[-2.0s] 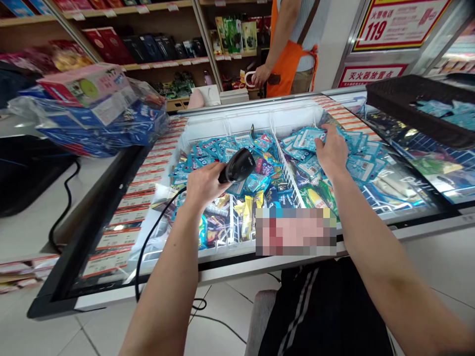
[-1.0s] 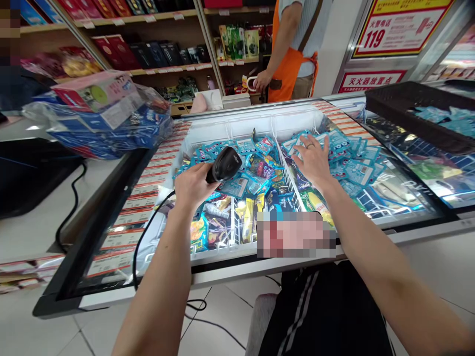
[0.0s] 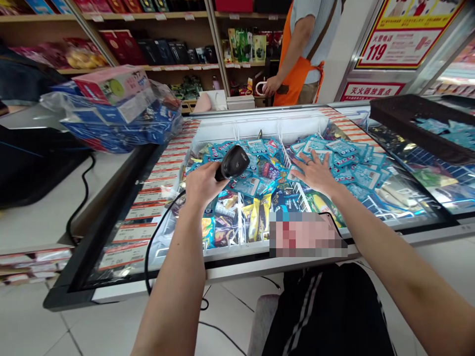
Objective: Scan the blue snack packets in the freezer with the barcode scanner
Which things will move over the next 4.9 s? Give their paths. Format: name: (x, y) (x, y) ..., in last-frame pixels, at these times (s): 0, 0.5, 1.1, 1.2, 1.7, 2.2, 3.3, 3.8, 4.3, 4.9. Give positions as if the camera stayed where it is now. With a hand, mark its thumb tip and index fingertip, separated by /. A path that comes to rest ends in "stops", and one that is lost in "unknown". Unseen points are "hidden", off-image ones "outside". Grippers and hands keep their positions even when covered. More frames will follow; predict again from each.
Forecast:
black corded barcode scanner: (232, 163) (236, 166) (237, 165) (237, 166) (243, 170) (235, 164) (257, 174) (261, 175) (263, 174) (258, 172)
blue snack packet: hidden hidden hidden hidden (255, 148) (255, 148) hidden (284, 156) (284, 157) (290, 156)
left hand: (228, 177)/(223, 169) (231, 178)/(226, 170) (231, 179)/(226, 170) (232, 180)/(228, 171) (235, 182)/(234, 173) (230, 177)/(226, 170) (247, 185)/(247, 175) (251, 186)/(251, 176) (254, 186)/(253, 176) (249, 184)/(249, 174)
right hand: (293, 172)/(293, 161) (313, 165)/(311, 155) (307, 164)/(303, 157) (300, 166)/(296, 158) (276, 181)/(273, 172) (260, 159)/(258, 152) unknown

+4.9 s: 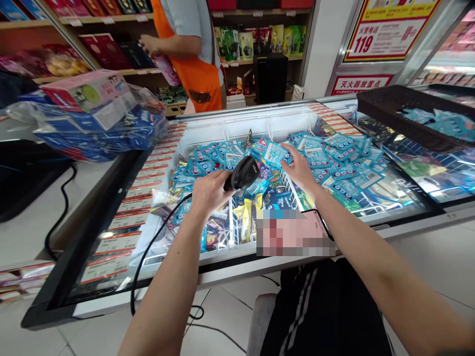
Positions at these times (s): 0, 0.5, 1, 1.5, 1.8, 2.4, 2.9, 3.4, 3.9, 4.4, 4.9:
black corded barcode scanner: (243, 174) (231, 170) (227, 166) (215, 170) (213, 169) (213, 170) (223, 175) (233, 177) (246, 178) (254, 169) (254, 174)
blue snack packet: (275, 155) (291, 155) (285, 150) (285, 150) (285, 150) (285, 150) (285, 150) hidden hidden hidden hidden
blue snack packet: (258, 187) (258, 187) (258, 187) (258, 187) (258, 187) (253, 181) (264, 174) (282, 160) (282, 161) (283, 156) (281, 159)
left hand: (233, 187)/(233, 176) (224, 182)/(221, 174) (222, 181)/(217, 172) (212, 185)/(205, 178) (210, 185)/(204, 175) (209, 186)/(204, 178) (216, 189)/(214, 179) (223, 191)/(223, 179) (234, 190)/(235, 179) (245, 182)/(244, 172) (244, 185)/(244, 176)
right hand: (284, 162)/(282, 145) (295, 159)/(294, 150) (291, 160)/(291, 158) (276, 174)/(272, 169) (260, 180)/(262, 175) (247, 194)/(252, 176) (256, 184)/(265, 167) (279, 172)/(285, 147) (290, 160)/(291, 150) (290, 162)/(293, 145) (289, 160)/(288, 150)

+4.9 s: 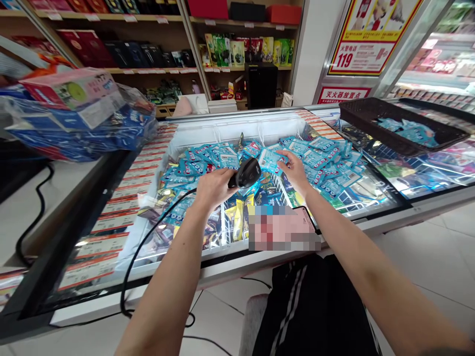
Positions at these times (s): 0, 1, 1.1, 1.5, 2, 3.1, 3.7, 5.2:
black corded barcode scanner: (246, 174) (247, 176) (248, 176) (247, 176) (228, 169) (209, 161) (225, 168) (238, 173)
blue snack packet: (271, 161) (271, 162) (271, 162) (271, 162) (277, 164) (285, 162) hidden hidden
blue snack packet: hidden hidden hidden hidden hidden (236, 164) (257, 156) (262, 154)
left hand: (236, 185)/(236, 176) (239, 186)/(238, 178) (239, 187)/(238, 178) (237, 186)/(237, 177) (222, 182)/(219, 173) (206, 176)/(200, 167) (220, 180)/(215, 173) (230, 184)/(227, 175)

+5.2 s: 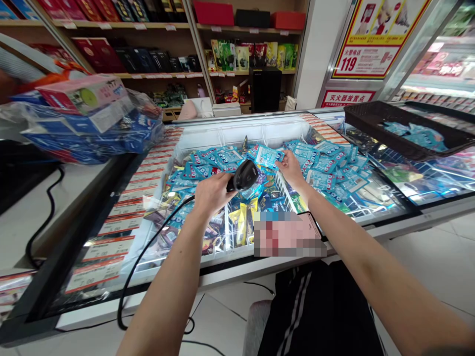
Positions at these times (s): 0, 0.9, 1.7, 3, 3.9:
black corded barcode scanner: (243, 177) (241, 176) (220, 168) (203, 173) (217, 171)
blue snack packet: (268, 158) (270, 163) (281, 157) hidden hidden
blue snack packet: hidden hidden hidden (231, 161) (242, 168)
left hand: (235, 189)/(233, 179) (233, 188)/(231, 180) (217, 182)/(211, 175) (199, 186)/(193, 177) (211, 184)/(207, 175)
right hand: (276, 161)/(279, 154) (276, 165)/(272, 159) (277, 162)/(282, 157) (236, 172)/(237, 167) (240, 177)/(248, 163)

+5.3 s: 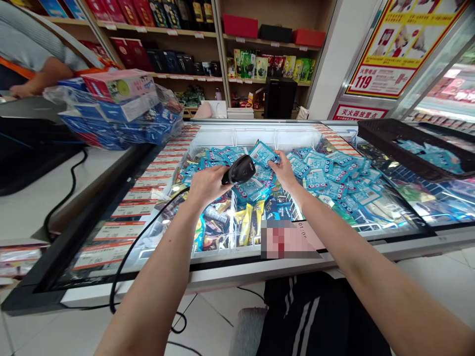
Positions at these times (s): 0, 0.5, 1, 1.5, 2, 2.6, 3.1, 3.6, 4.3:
black corded barcode scanner: (240, 170) (241, 171) (241, 173) (244, 174) (245, 178) (242, 177) (243, 170) (249, 169) (252, 172)
blue snack packet: (263, 155) (264, 155) (265, 155) (264, 154) (265, 154) (288, 154) (291, 158) hidden hidden
blue snack packet: hidden hidden hidden hidden hidden hidden (265, 171) (276, 160) (277, 160)
left hand: (233, 182)/(229, 175) (232, 183)/(230, 175) (230, 184)/(230, 174) (234, 184)/(234, 174) (233, 187)/(235, 176) (231, 188)/(232, 176) (235, 181)/(233, 172) (243, 180)/(240, 173) (244, 182)/(243, 173)

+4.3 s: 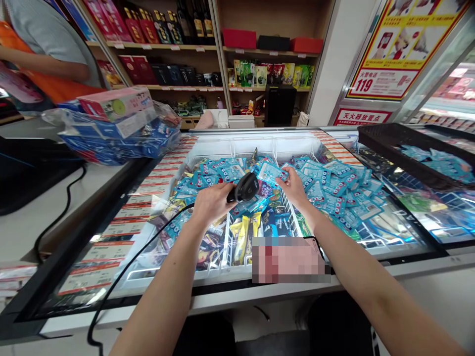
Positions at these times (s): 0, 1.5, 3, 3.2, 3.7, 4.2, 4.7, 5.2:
black corded barcode scanner: (244, 188) (247, 191) (247, 190) (246, 189) (245, 190) (235, 182) (235, 183) (238, 185)
left hand: (235, 199)/(235, 189) (237, 201)/(239, 189) (237, 201)/(238, 188) (237, 201)/(237, 189) (235, 200)/(236, 190) (228, 195)/(225, 187) stops
right hand: (277, 179)/(281, 171) (278, 177)/(283, 170) (279, 177)/(283, 167) (283, 176)/(283, 165) (272, 187)/(269, 183) (269, 190)/(264, 183) (263, 197)/(261, 197) (264, 204)/(266, 188)

